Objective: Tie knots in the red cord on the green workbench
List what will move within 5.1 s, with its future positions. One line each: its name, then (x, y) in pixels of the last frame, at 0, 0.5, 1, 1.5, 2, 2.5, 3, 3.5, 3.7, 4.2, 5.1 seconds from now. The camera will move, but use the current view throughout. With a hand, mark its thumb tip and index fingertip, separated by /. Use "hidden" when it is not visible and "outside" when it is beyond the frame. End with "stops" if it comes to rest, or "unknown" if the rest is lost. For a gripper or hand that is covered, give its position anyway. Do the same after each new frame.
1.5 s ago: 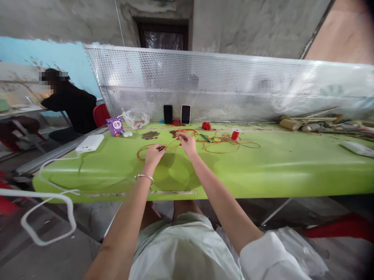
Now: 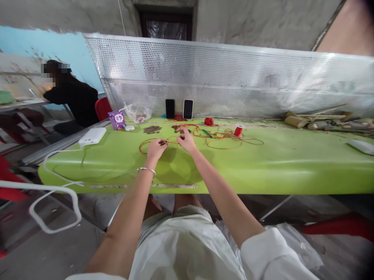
right hand: (178, 139)/(177, 132) (173, 146)/(170, 141) (175, 144)/(171, 138) (174, 144)/(167, 140) (175, 138)/(171, 131) (183, 131)/(181, 120) (185, 130)/(184, 119) (185, 130)/(184, 119) (184, 132)/(181, 120) (174, 142)/(172, 138) (174, 142)/(173, 143)

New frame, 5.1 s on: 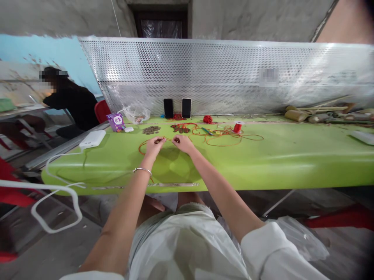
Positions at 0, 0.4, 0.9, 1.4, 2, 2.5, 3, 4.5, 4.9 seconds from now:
left hand: (165, 138)/(165, 140) (171, 142)/(169, 144) (173, 141)/(171, 145) (172, 141)/(170, 145) (169, 140)/(168, 144) stops
right hand: (173, 142)/(172, 143) (176, 139)/(171, 134) (172, 141)/(170, 142) (172, 140)/(171, 139) (169, 142)/(168, 145) (168, 141)/(168, 145) (169, 140)/(165, 143) (167, 139)/(169, 140) (170, 136)/(169, 138)

